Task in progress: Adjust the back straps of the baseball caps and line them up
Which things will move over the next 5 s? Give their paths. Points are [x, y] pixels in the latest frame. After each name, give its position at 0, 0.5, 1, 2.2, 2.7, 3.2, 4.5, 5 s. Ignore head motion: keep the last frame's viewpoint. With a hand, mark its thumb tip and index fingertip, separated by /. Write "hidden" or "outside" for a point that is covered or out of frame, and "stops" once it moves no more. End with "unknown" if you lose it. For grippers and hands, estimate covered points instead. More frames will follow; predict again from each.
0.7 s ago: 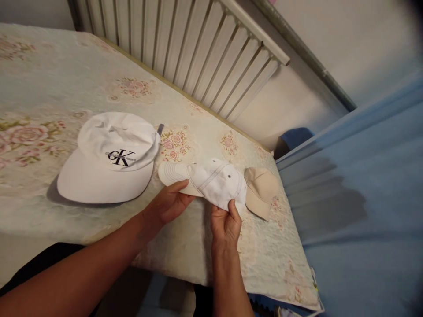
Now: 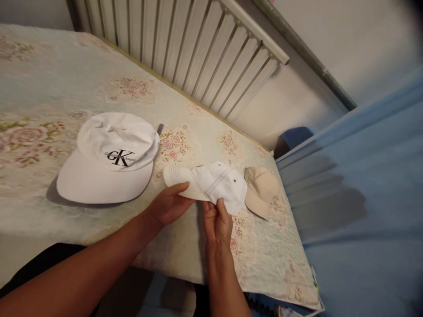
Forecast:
white cap with small pony logo: [213, 185] [213, 186] [212, 191] [207, 206] [210, 209] [208, 215] [208, 217] [211, 217]
right hand: [219, 196]/[227, 183] [230, 198]/[234, 186] [234, 199]/[232, 190] [225, 201]/[226, 194] [231, 202]/[229, 193] unknown

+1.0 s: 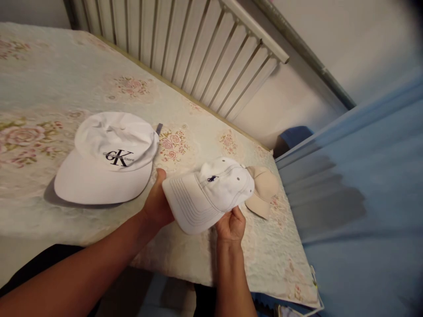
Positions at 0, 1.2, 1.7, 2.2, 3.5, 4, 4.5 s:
white cap with small pony logo: [211, 191] [207, 206] [210, 209] [208, 215] [208, 217] [211, 217] [214, 216]
right hand: [234, 199]/[232, 190] [225, 201]/[226, 194] [231, 201]/[229, 193] unknown

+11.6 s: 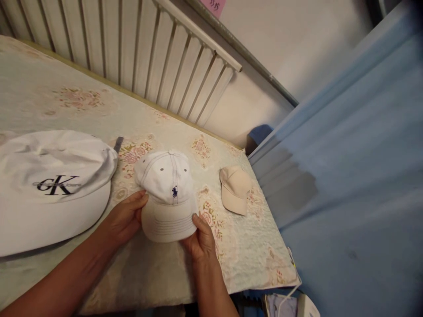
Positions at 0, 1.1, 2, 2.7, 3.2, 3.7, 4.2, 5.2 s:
white cap with small pony logo: [168, 192] [206, 171] [209, 175] [210, 175] [210, 175] [210, 176] [210, 177] [207, 180]
left hand: [154, 198]/[158, 189] [162, 210]/[161, 206] [163, 213]/[163, 209] [165, 216]/[167, 212] [166, 217]/[166, 212] [164, 216]/[165, 212] [166, 216]/[166, 213] [158, 220]/[158, 217]
right hand: [193, 215]/[191, 205] [216, 188]/[217, 187] [215, 202]/[219, 202] [210, 204]/[213, 196] [211, 205]/[215, 198] [212, 205]/[215, 199] [212, 206]/[215, 200] [182, 213]/[178, 210]

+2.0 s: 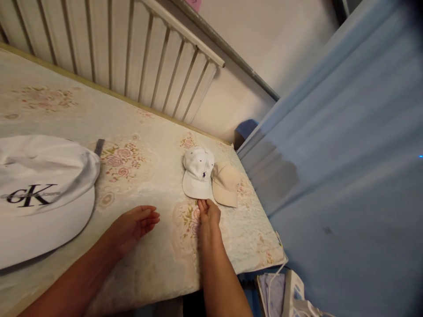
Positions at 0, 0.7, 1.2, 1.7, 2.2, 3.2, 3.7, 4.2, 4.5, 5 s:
left hand: [154, 214]/[154, 210] [156, 216]/[158, 213] [157, 217]/[157, 213] [155, 217]/[156, 213] [157, 216]/[157, 214] [149, 221]/[148, 218] [137, 224]/[137, 222] [130, 225]/[130, 223] [131, 226]/[131, 222] [146, 219]/[145, 217]
right hand: [207, 199]/[210, 198] [201, 200]/[204, 193] [202, 202]/[206, 194] [203, 201]/[206, 195] [203, 202]/[207, 196] [173, 212]/[170, 210] stops

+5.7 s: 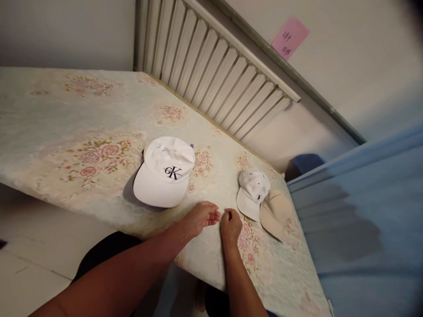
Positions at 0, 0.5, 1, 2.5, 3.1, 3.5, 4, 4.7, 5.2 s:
white cap with CK logo: [165, 172] [165, 172] [165, 172] [166, 171] [174, 165] [215, 164] [229, 187] [223, 196] [220, 196]
left hand: [217, 211]/[218, 208] [217, 211]/[218, 209] [220, 209]/[218, 209] [220, 210]/[216, 210] [213, 204]/[217, 209] [215, 206]/[214, 205] [212, 187]/[214, 190] [215, 198]/[215, 193] [212, 199]/[213, 195]
right hand: [229, 214]/[226, 210] [229, 214]/[225, 210] [229, 214]/[226, 210] [170, 211]/[160, 183] [185, 192]/[179, 178] [221, 181]/[218, 177] [239, 213]/[243, 203] [245, 221]/[246, 211] [244, 221]/[245, 215]

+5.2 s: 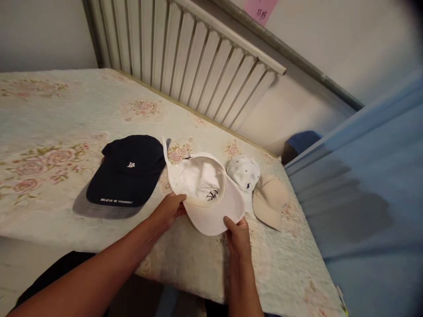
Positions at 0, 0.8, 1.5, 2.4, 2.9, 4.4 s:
white cap with CK logo: [205, 191] [206, 193] [217, 203] [224, 207] [221, 205] [221, 204]
left hand: [188, 196]/[191, 192] [187, 193]/[188, 189] [180, 185]/[179, 177] [199, 205]/[199, 202] [199, 204]/[201, 214] [203, 214]/[202, 214]
right hand: [225, 218]/[229, 209] [228, 217]/[231, 205] [243, 221]/[245, 209] [248, 216]/[250, 211] [238, 208]/[237, 207] [208, 209]/[207, 211]

